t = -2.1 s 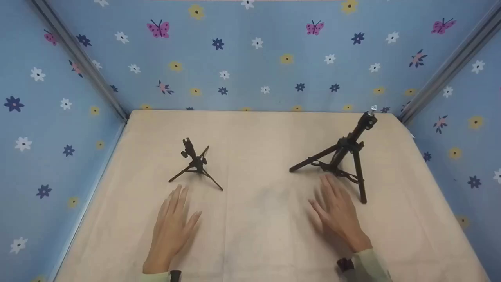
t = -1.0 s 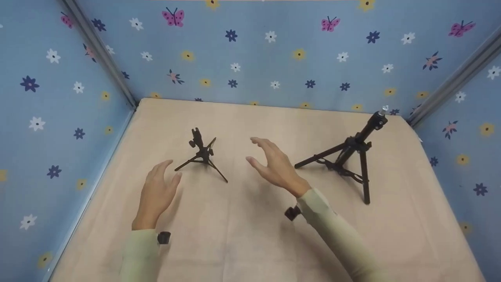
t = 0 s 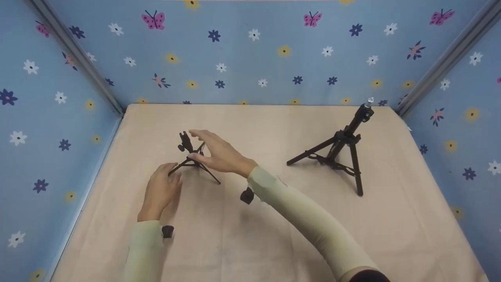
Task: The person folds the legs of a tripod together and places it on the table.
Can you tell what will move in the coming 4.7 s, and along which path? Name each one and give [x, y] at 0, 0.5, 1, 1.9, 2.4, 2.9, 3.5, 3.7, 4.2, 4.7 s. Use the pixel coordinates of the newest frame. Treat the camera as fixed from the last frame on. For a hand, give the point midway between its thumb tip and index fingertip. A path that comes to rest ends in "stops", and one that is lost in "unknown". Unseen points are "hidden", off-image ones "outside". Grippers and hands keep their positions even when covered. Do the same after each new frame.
right hand: [184, 139] [176, 134] [175, 135] [174, 133] [173, 136] stops

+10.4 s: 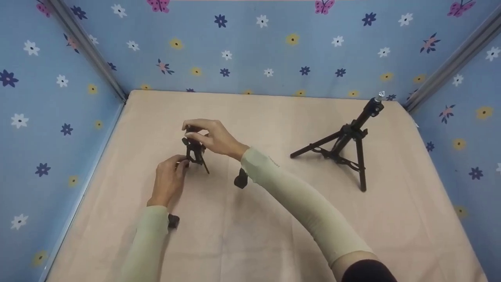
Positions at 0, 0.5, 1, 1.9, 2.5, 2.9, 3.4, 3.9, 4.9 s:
left hand: [184, 156] [185, 156] [185, 155] [173, 133] [184, 126] stops
right hand: [179, 130] [175, 134] [175, 132] [182, 130] [199, 151] [198, 160] [198, 160] [197, 159] [201, 155]

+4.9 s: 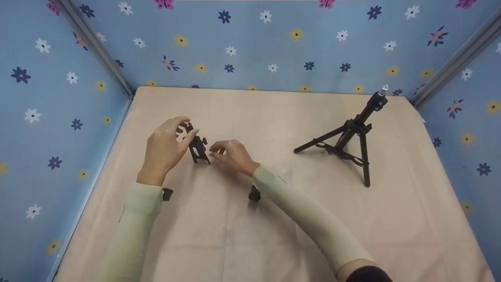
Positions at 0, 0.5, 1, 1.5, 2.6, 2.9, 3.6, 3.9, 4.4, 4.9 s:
right hand: [205, 149] [214, 142] [208, 147] [204, 151] stops

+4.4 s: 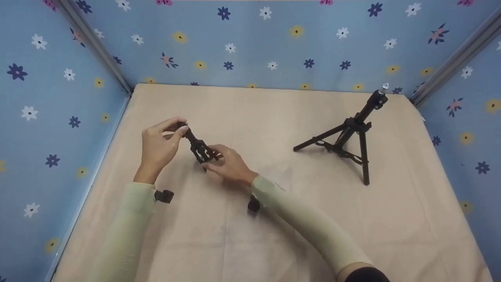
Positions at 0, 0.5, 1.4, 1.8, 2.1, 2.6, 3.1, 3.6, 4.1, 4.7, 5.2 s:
small black tripod: [197, 145] [201, 144] [210, 141] [211, 143] [211, 145] [211, 148] stops
left hand: [181, 121] [181, 120] [180, 129] [181, 135] [182, 138] [184, 142] [184, 145] [183, 145] [227, 141] [288, 141] [307, 134]
right hand: [199, 153] [202, 151] [218, 140] [219, 141] [219, 142] [220, 143] [221, 144] [230, 143] [272, 145] [340, 137] [384, 100]

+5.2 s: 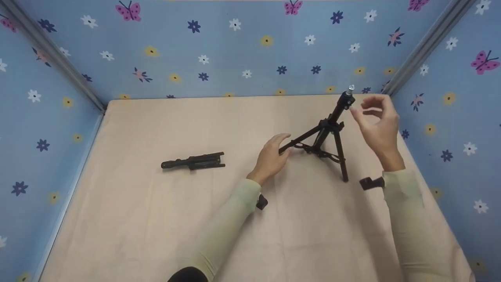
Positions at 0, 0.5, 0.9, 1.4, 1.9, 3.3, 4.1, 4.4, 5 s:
large black tripod with silver screw: [330, 125] [331, 126] [329, 126] [329, 127] [326, 125] [316, 121] stops
left hand: [285, 138] [286, 138] [284, 142] [283, 143] [283, 144] [291, 145] [293, 141] [293, 139] [327, 94]
right hand: [352, 101] [336, 94] [333, 94] [332, 96] [327, 97] [310, 104] [311, 103] [311, 101] [317, 102]

